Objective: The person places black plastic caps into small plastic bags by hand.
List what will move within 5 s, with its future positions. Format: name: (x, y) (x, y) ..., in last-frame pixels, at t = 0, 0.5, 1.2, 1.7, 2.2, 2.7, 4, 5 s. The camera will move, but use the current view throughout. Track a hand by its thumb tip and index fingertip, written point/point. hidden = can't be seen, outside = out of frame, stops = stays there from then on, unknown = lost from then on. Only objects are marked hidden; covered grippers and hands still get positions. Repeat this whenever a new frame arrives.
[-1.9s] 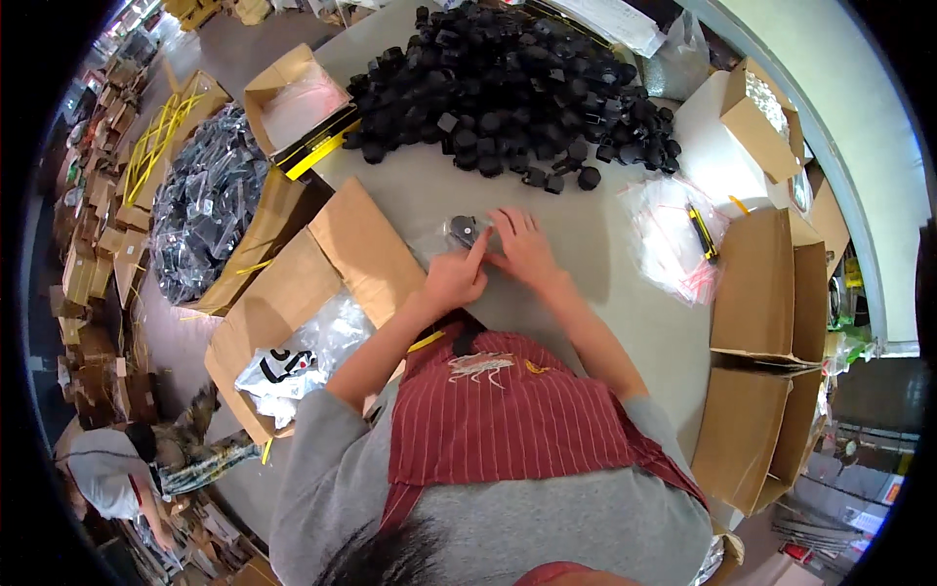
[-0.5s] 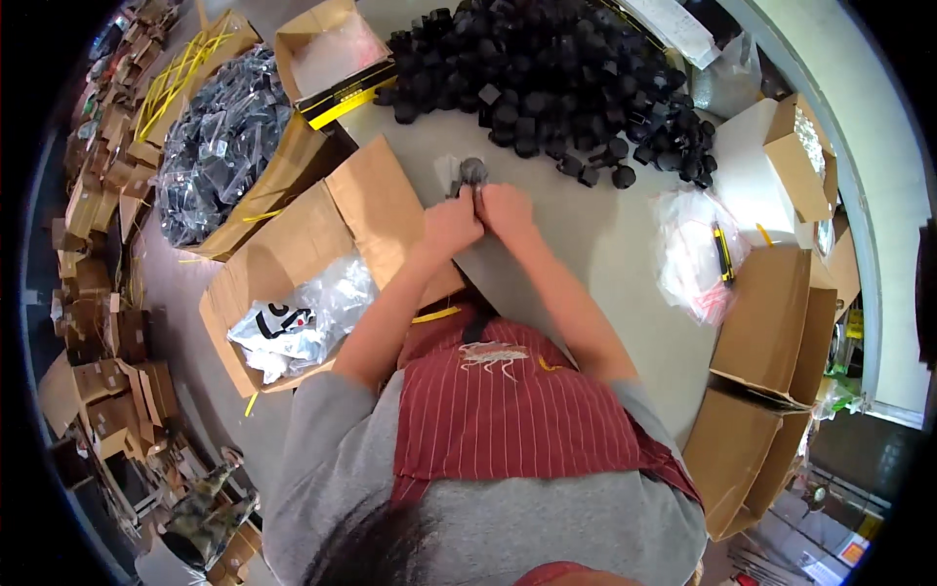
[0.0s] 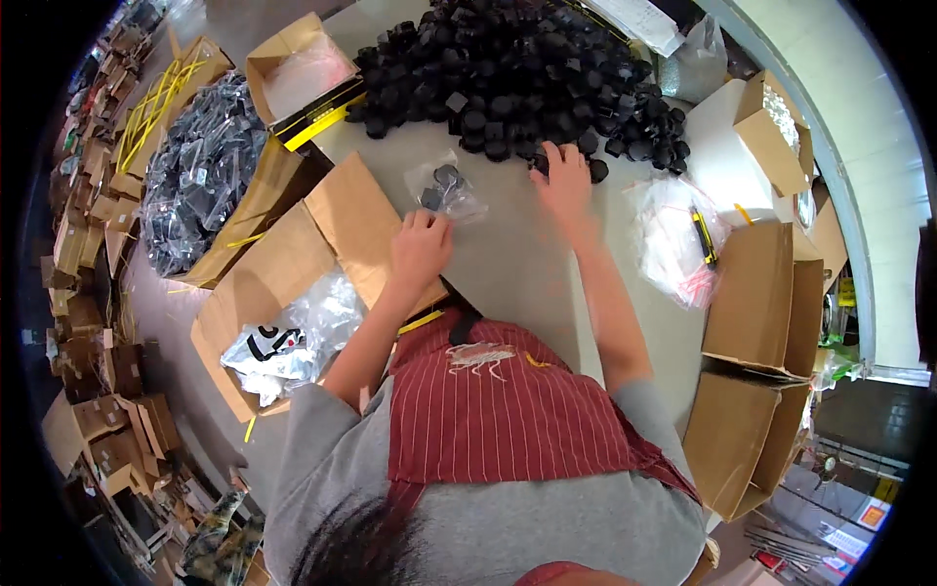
small clear zip bag: (445, 190) (447, 200) (445, 200) (448, 202) (452, 206) (453, 213) (457, 225) (498, 255)
black plastic cap: (441, 185) (445, 192) (445, 194) (445, 193) (447, 195) (452, 201) (459, 206) hidden
black plastic cap: (542, 164) (530, 261) (540, 258) (518, 238) (503, 264) (492, 238) (464, 232) hidden
left hand: (448, 227)/(444, 221) (449, 246)/(442, 227) (435, 249)/(440, 228) (447, 246)/(447, 239) (464, 248)/(456, 245) (469, 256)/(462, 250) (475, 277)/(471, 268) (489, 243)/(487, 238)
right hand: (539, 170)/(548, 148) (536, 265)/(529, 238) (546, 289)/(534, 272) (534, 254)/(520, 228) (509, 250)/(492, 264) (505, 233)/(486, 236) (480, 260)/(486, 256) (525, 251)/(529, 245)

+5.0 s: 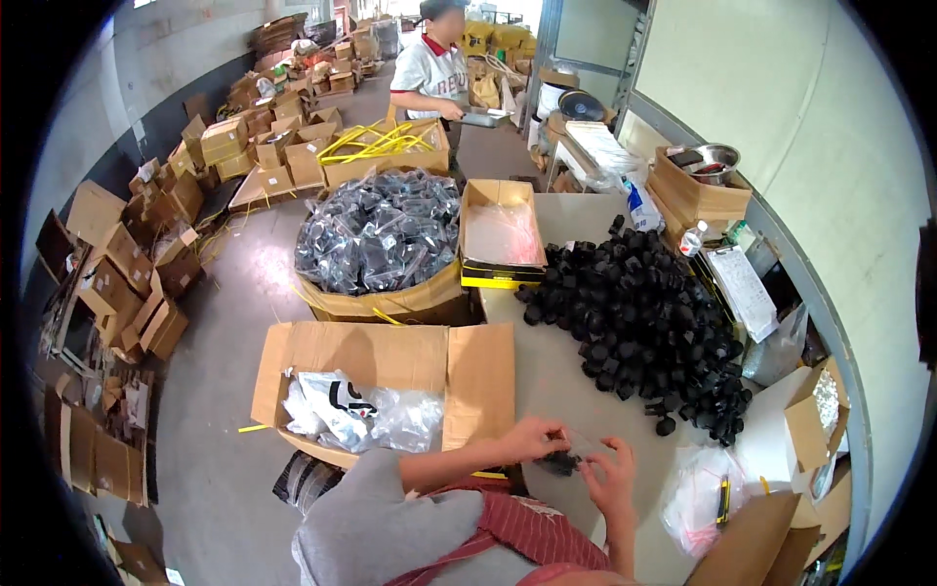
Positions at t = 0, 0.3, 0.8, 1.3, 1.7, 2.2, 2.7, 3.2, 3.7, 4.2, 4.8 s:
small clear zip bag: (568, 456) (572, 466) (585, 466) (582, 481) (637, 528) outside hidden hidden hidden hidden hidden
small clear zip bag: hidden hidden hidden hidden hidden hidden hidden (698, 503) (635, 454) (598, 443) (566, 463)
left hand: (566, 444)/(565, 440) (574, 451)/(577, 445) (578, 462)/(584, 457) (581, 458)/(584, 452) (587, 425)/(589, 419) (596, 560)/(620, 555) outside (648, 538)/(627, 548) (638, 467)/(645, 469) (597, 431)/(612, 428) (592, 478)/(578, 485)
right hand: (590, 461)/(596, 458) (590, 475)/(594, 473) (587, 471)/(595, 465) (596, 498)/(602, 495) (658, 531)/(651, 532) outside outside (693, 503)/(695, 506) (623, 494)/(640, 480) (610, 482)/(608, 474) (582, 480)/(575, 485)

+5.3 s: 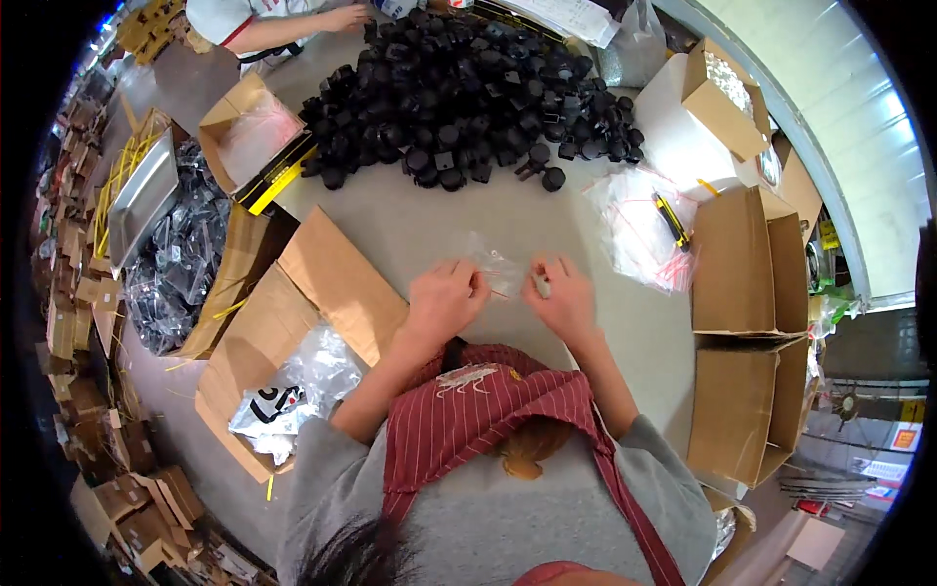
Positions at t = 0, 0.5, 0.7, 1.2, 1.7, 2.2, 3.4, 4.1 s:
small clear zip bag: (495, 270) (477, 229) (438, 204) (411, 221) (441, 248) (449, 253) (453, 232) (453, 230)
black plastic cap: (552, 179) (552, 179) (550, 176) (534, 227) (499, 261) (487, 279) (488, 260) (493, 260)
black plastic cap: (534, 158) (534, 158) (538, 161) (535, 194) stops
left hand: (485, 281)/(476, 278) (452, 255)/(443, 244) (429, 237)/(424, 232) (432, 248)/(426, 236) (457, 274)/(461, 249) (464, 274)/(466, 253) (472, 260)/(472, 243) (475, 253)/(472, 236)
right hand: (530, 278)/(533, 267) (506, 236)/(505, 202) (532, 189)/(547, 154) (550, 235)/(551, 214) (498, 276)/(502, 247) (503, 296)/(498, 268) (501, 280)/(502, 259) (500, 272)/(507, 268)

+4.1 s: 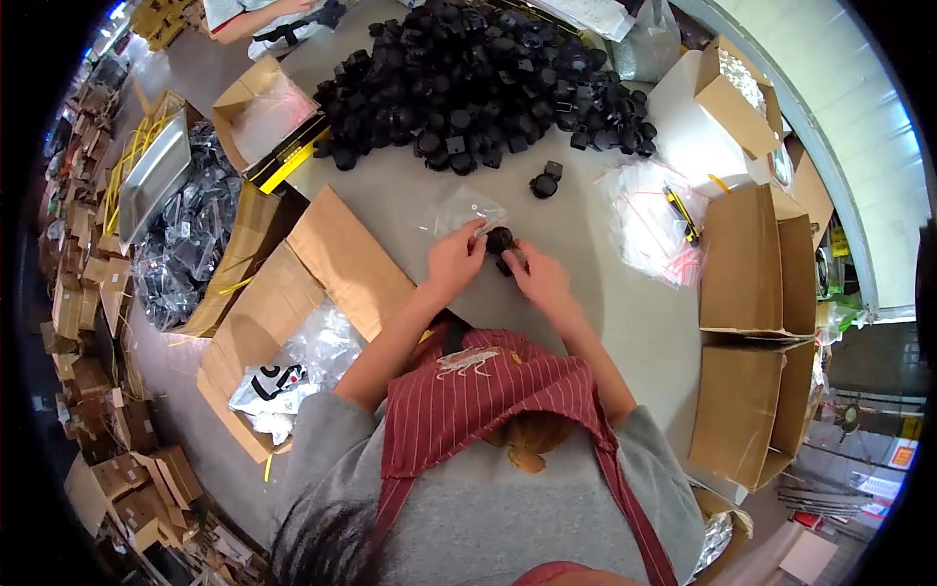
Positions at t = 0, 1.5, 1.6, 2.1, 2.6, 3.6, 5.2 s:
small clear zip bag: (463, 215) (471, 203) (473, 203) (467, 204) (450, 213) (445, 222) (471, 155)
black plastic cap: (501, 246) (484, 216) (483, 219) (484, 210) (474, 220) (461, 221) (486, 171)
left hand: (484, 238)/(481, 221) (488, 240)/(490, 228) (479, 239)/(477, 229) (476, 239)/(472, 235) (475, 252)/(468, 249) (460, 251)/(447, 244) (398, 135)/(406, 132)
right hand: (507, 258)/(514, 256) (489, 230)/(496, 241) (487, 233)/(495, 239) (492, 225)/(491, 234) (484, 244)/(477, 242) (497, 250)/(475, 228) (513, 129)/(522, 124)

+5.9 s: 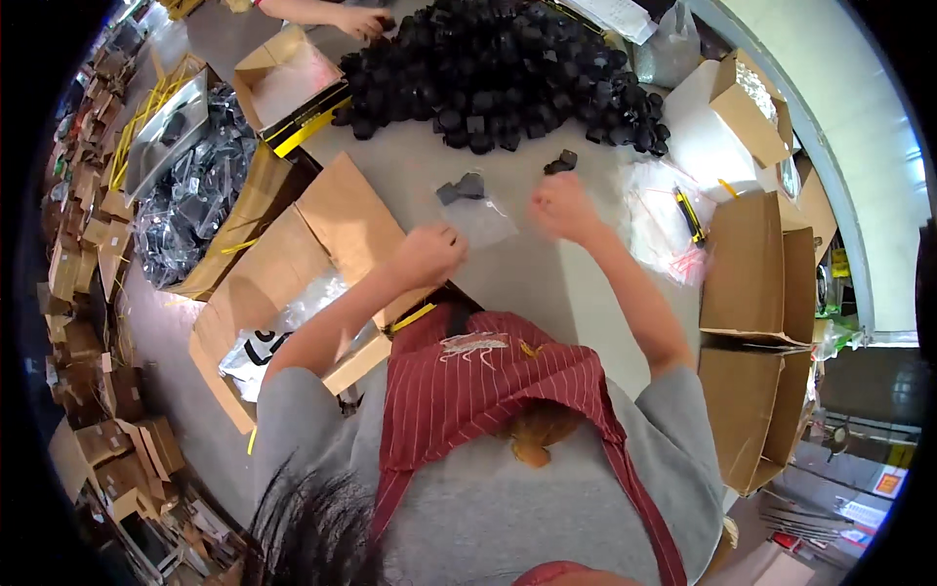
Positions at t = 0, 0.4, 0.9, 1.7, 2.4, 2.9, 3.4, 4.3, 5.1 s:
small clear zip bag: (474, 211) (477, 214) (470, 214) (478, 216) (475, 214) (473, 215) (485, 259) (499, 274) (507, 249)
black plastic cap: (561, 163) (541, 172) (549, 231) (518, 245) (494, 223) (480, 218) hidden hidden hidden
left hand: (456, 255)/(453, 241) (493, 265)/(470, 244) (475, 258)/(468, 257) (490, 262)/(484, 255) (491, 263)/(486, 256) (486, 264)/(484, 255) (471, 233)/(468, 225) (489, 251)/(489, 243) (495, 205)/(493, 204)
right hand: (529, 200)/(539, 196) (537, 201)/(536, 187) (547, 249)/(557, 226) (509, 253)/(520, 240) (500, 260)/(504, 246) (500, 273)/(481, 248) (515, 258)/(513, 251) (517, 260)/(521, 246) (548, 271)/(552, 269)

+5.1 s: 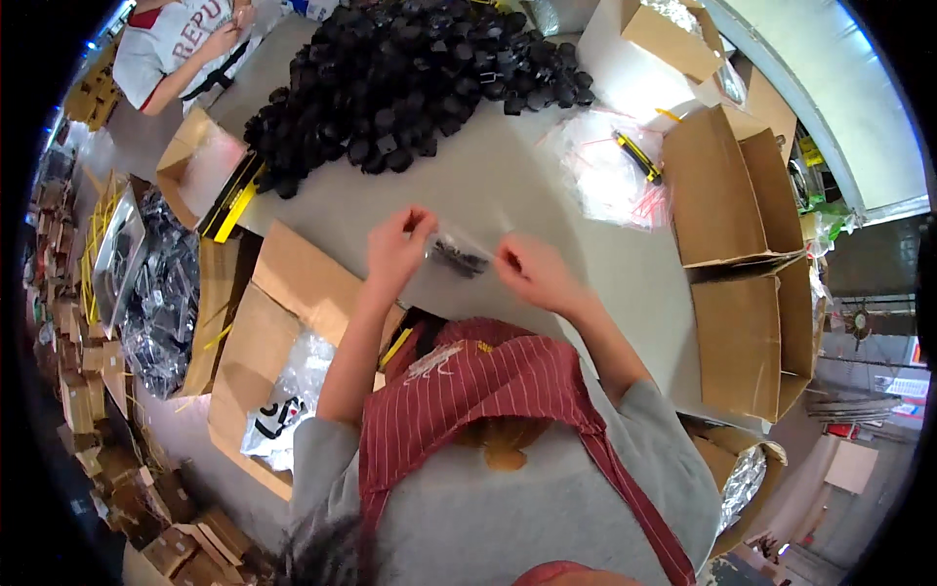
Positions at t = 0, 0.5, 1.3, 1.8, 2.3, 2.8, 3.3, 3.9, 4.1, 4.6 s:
small clear zip bag: (460, 252) (494, 222) (790, 321) hidden hidden hidden hidden hidden hidden hidden
small clear zip bag: hidden hidden hidden (609, 183) (492, 230) (481, 254) (461, 250) (454, 228) (435, 213) (346, 221)
left hand: (427, 220)/(425, 219) (482, 204)/(486, 210) (439, 240)/(446, 239) (447, 247)/(452, 246) (493, 227)/(502, 219) (465, 249)/(477, 239) (490, 263)/(483, 274) (460, 253)/(452, 250) (461, 250)/(452, 240) (349, 244)/(346, 240)
right hand: (499, 267)/(503, 264) (520, 270)/(530, 213) (751, 263)/(754, 250) (612, 183)/(620, 184) (522, 237)/(523, 229) (515, 265)/(514, 268) (477, 274)/(484, 281) (502, 231)/(493, 216) (475, 236)/(458, 214) (452, 134)/(438, 104)

